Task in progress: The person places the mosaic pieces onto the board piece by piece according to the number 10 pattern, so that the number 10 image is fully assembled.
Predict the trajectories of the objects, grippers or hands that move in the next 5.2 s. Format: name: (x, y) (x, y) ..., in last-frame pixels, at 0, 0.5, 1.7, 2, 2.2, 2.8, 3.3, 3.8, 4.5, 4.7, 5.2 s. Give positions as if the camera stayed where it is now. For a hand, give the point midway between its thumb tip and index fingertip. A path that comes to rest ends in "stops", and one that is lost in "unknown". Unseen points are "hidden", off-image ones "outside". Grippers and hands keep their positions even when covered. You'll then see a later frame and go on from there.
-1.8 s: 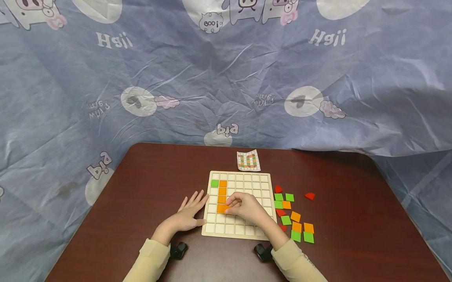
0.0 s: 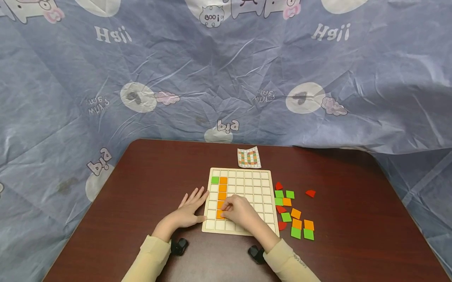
green square tile: (290, 194) (290, 194) (290, 194) (290, 194) (290, 194) (290, 195) (284, 188) (237, 201) (211, 218) (211, 220) (212, 212)
right hand: (227, 214) (237, 205) (291, 192) (296, 193) (296, 193) (296, 196) (288, 190) (242, 202) (216, 219) (216, 220) (218, 211)

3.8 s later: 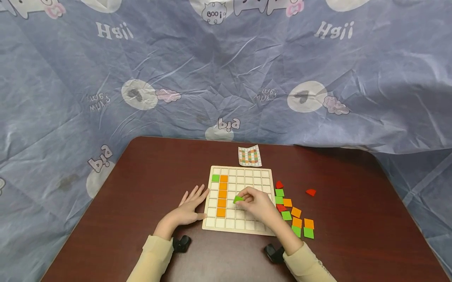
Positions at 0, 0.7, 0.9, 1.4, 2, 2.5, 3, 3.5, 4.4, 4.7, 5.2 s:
green square tile: (238, 200) (211, 216) (211, 218) (212, 210) stops
right hand: (242, 201) (217, 217) (217, 218) (218, 210) (216, 211) (217, 211) (216, 212) (242, 196) (297, 208) stops

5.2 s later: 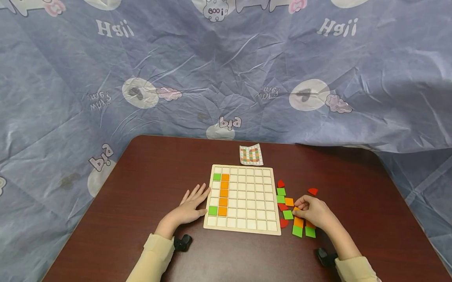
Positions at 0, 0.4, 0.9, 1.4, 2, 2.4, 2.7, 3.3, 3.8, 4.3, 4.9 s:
orange square tile: (297, 211) (297, 211) (298, 212) (289, 200) (253, 201) (228, 212) (223, 219) (222, 218) (230, 209) (232, 212) (232, 213)
left hand: (213, 198) (214, 204) (214, 208) unknown
right hand: (300, 211) (301, 212) (302, 212) (293, 203) (257, 201) (232, 212) (228, 218) (228, 218) (235, 210) stops

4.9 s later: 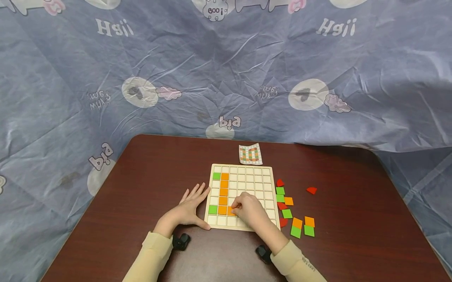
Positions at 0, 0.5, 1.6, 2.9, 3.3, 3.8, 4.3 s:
red quarter-circle tile: (280, 183) hidden (279, 181) (272, 171) (253, 172) (243, 177) (242, 180)
right hand: (237, 211) (261, 190) (284, 182) (273, 172) (258, 171) (247, 175) (246, 179)

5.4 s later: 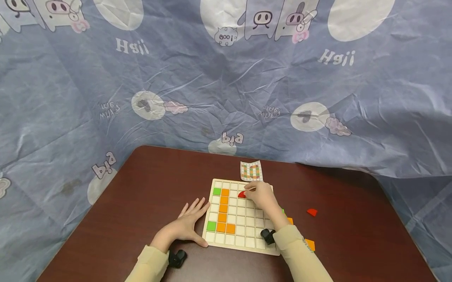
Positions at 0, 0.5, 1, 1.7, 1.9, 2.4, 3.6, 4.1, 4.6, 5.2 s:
green square tile: (280, 211) (280, 211) (280, 211) (282, 212) (283, 212) (282, 203) (252, 193) stops
right hand: (249, 191) (277, 193) (283, 210) (284, 214) (284, 214) (284, 206) (257, 192) (256, 193) (256, 194) (279, 189)

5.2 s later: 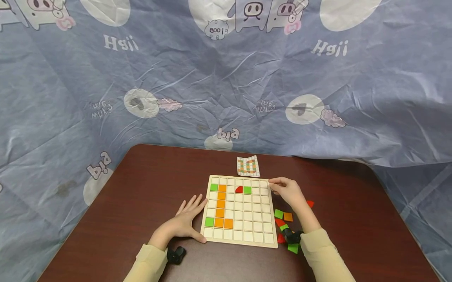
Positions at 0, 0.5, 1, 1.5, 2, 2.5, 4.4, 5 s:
red quarter-circle tile: (310, 204) (310, 204) (310, 204) (311, 203) (303, 201) (277, 188) (255, 191) (256, 191)
right hand: (275, 183) (307, 188) (313, 200) (313, 204) (305, 203) (281, 187) (261, 192) (271, 188)

